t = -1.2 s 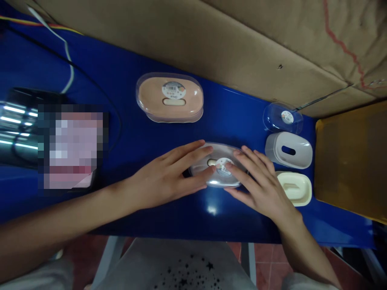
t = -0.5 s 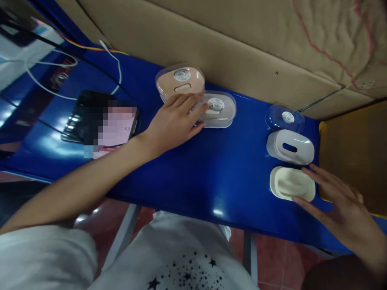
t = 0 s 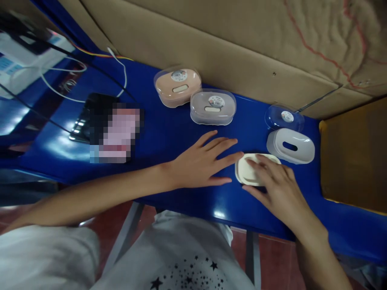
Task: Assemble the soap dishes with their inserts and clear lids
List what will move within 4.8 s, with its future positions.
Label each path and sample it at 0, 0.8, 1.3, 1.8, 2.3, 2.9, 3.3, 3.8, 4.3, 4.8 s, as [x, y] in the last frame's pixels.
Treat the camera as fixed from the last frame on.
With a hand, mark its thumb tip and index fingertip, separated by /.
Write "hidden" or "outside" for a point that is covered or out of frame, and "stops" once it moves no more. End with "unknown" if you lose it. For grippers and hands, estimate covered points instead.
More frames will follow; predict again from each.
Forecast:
gray soap dish insert: [291, 146] [281, 145] [261, 145] [229, 153] [229, 155] [228, 154] [227, 152] [227, 154] [230, 159] [230, 160]
cream soap dish base: [257, 169] [237, 163] [229, 159] [229, 154] [226, 155] [227, 153] [227, 151] [227, 153] [226, 158] hidden
clear lid with sticker: [285, 118] [285, 118] [285, 118] [285, 118] [285, 118] [285, 118] [275, 137] [243, 154] [231, 157] [232, 158]
left hand: [230, 177]/[241, 155] [221, 177]/[222, 156] [215, 171]/[222, 147] [214, 165]/[221, 136] [212, 166]/[222, 147] [214, 165]/[222, 150] [213, 163]/[219, 154] [214, 164]/[222, 142] [214, 166]/[224, 151] [212, 165]/[225, 156]
right hand: [248, 184]/[247, 161] [284, 161]/[292, 136] [260, 159]/[270, 132] [233, 172]/[236, 144] [233, 172]/[228, 149] [255, 156]/[263, 128] [267, 147]/[277, 130] [241, 171]/[243, 147] [232, 180]/[230, 152] [237, 182]/[236, 151]

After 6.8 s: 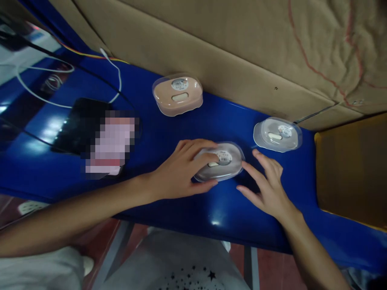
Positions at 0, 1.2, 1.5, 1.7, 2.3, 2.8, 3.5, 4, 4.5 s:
peach soap dish insert: [178, 97] [178, 97] [178, 97] [178, 97] [178, 97] [178, 97] [185, 108] [174, 143] [174, 143]
gray soap dish insert: [218, 164] [221, 173] [221, 173] [221, 176] [225, 169] [227, 149] [229, 147] stops
cream soap dish base: [214, 164] [222, 173] [222, 173] [223, 176] [224, 195] [216, 186] [224, 181] stops
clear lid with sticker: [178, 89] [178, 89] [178, 89] [178, 89] [178, 89] [178, 89] [184, 101] stops
clear lid with sticker: [221, 158] [225, 116] stops
left hand: [214, 178]/[217, 161] [214, 191]/[223, 170] [211, 188]/[222, 174] [210, 193]/[222, 177] [218, 189]/[222, 175] [216, 164]/[222, 157] [192, 121]/[189, 96] unknown
right hand: [239, 184]/[242, 162] [231, 196]/[226, 185] [234, 195]/[228, 182] [235, 194]/[228, 183] [232, 200]/[224, 190] [224, 204]/[222, 202] [233, 197]/[232, 198] [231, 197]/[230, 196] [230, 199]/[228, 191]

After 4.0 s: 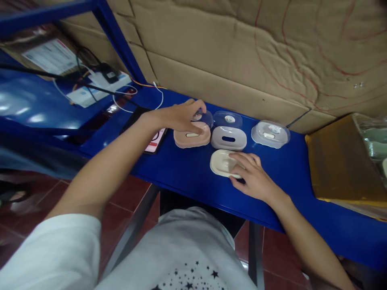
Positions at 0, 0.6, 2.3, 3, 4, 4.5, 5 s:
peach soap dish insert: [192, 136] [192, 136] [199, 129] [202, 126] [197, 122] stops
gray soap dish insert: [270, 135] [270, 135] [270, 135] [268, 149] [269, 150] [268, 149] [277, 167]
cream soap dish base: [269, 136] [269, 136] [269, 136] [269, 136] [269, 136] [269, 152] [267, 173]
clear lid with sticker: [273, 130] [273, 130] [272, 130] [273, 146] [258, 124] stops
right hand: [232, 175]/[232, 175] [232, 176]/[230, 170] [263, 148]/[270, 131] [269, 154]/[274, 143] [265, 134]/[263, 128] [263, 162]/[263, 144] [277, 184]/[271, 168]

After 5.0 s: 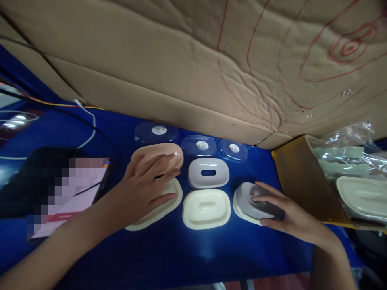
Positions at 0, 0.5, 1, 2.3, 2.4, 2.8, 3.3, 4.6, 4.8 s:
peach soap dish insert: [160, 159] [160, 156] [161, 157] [160, 155] [161, 155] [156, 187] [155, 190] stops
gray soap dish insert: [259, 201] [247, 174] [243, 175] [207, 197] stops
cream soap dish base: [157, 206] [157, 206] [157, 206] [151, 195] [152, 194] [151, 208] [153, 191] stops
clear lid with sticker: [157, 133] [157, 133] [157, 133] [157, 133] [157, 133] [157, 133] [157, 133] [150, 188] [151, 188]
left hand: [173, 190]/[181, 172] [173, 188]/[180, 171] [163, 176]/[167, 158] [132, 216]/[141, 198] [131, 216]/[138, 197] [130, 215]/[132, 198] [132, 215]/[135, 206] [134, 214]/[128, 196] [134, 214]/[129, 196]
right hand: [261, 219]/[252, 198] [246, 186]/[242, 177] [245, 183]/[241, 178] [168, 169]/[151, 147] [167, 172]/[156, 150] [167, 208]/[150, 185] [168, 208]/[148, 192] [152, 211]/[141, 191] [155, 212]/[141, 191]

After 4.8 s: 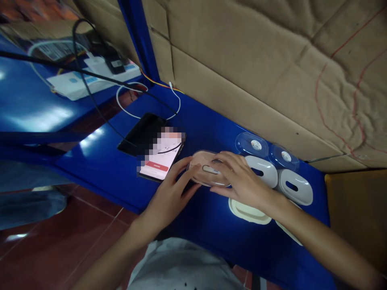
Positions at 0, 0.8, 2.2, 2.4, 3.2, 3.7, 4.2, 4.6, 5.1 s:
peach soap dish insert: [209, 170] [207, 170] [216, 132] stops
gray soap dish insert: [262, 172] [262, 172] [257, 171] [266, 175] [250, 185] [244, 176] [242, 179] [241, 183] [239, 170]
cream soap dish base: [249, 211] [249, 211] [253, 204] [255, 199] [250, 185] [244, 176] [240, 178] [240, 183] [236, 170]
cream soap dish base: [209, 170] hidden [216, 132] stops
clear lid with sticker: [211, 167] [210, 167] [218, 128] stops
clear lid with sticker: [252, 146] [252, 146] [252, 146] [252, 146] [252, 146] [252, 146] [253, 146] [255, 155] [242, 169]
left hand: [195, 182]/[200, 167] [196, 183]/[199, 171] [236, 223]/[250, 209] [235, 203]/[251, 197] [233, 195]/[244, 183] [228, 184]/[237, 177] [229, 188]/[230, 180] [228, 193]/[240, 175] [229, 182]/[243, 158]
right hand: [212, 187]/[207, 166] [211, 189]/[201, 167] [262, 187]/[260, 164] [270, 192]/[269, 168] [254, 204]/[252, 177] [244, 191]/[244, 171] [258, 166]/[257, 150] [256, 169]/[258, 150] [250, 189]/[246, 168]

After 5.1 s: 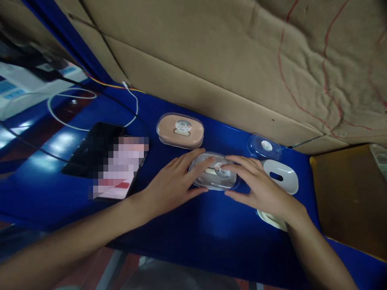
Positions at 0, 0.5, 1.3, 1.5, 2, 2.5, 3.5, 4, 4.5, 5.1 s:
gray soap dish insert: [213, 172] [214, 173] [218, 156] [219, 156] [222, 144] stops
gray soap dish insert: [280, 176] [280, 176] [280, 176] [280, 176] [280, 176] [280, 176] [243, 192] [239, 187] [239, 189] [240, 192]
cream soap dish base: [272, 219] [272, 219] [272, 219] [272, 219] [281, 216] [255, 208] [241, 191] [234, 185] [237, 188] [238, 190]
cream soap dish base: [211, 172] [210, 172] [215, 159] [217, 156] [221, 145] stops
clear lid with sticker: [216, 170] [216, 171] [219, 154] [221, 152] [224, 140] stops
clear lid with sticker: [265, 147] [265, 147] [265, 147] [265, 147] [265, 147] [265, 147] [265, 147] [265, 147] [265, 152] [264, 164]
left hand: [206, 186]/[213, 159] [204, 187]/[211, 160] [203, 169]/[211, 155] [205, 172]/[212, 160] [215, 175]/[223, 156] [227, 219]/[239, 198] [221, 198]/[231, 182] [218, 194]/[226, 182] stops
right hand: [227, 190]/[220, 169] [225, 191]/[218, 170] [229, 173]/[224, 152] [255, 188]/[251, 163] [271, 225]/[268, 204] [252, 208]/[243, 195] [241, 210]/[244, 181] [241, 205]/[235, 185] [266, 179]/[272, 160] [261, 179]/[271, 166]

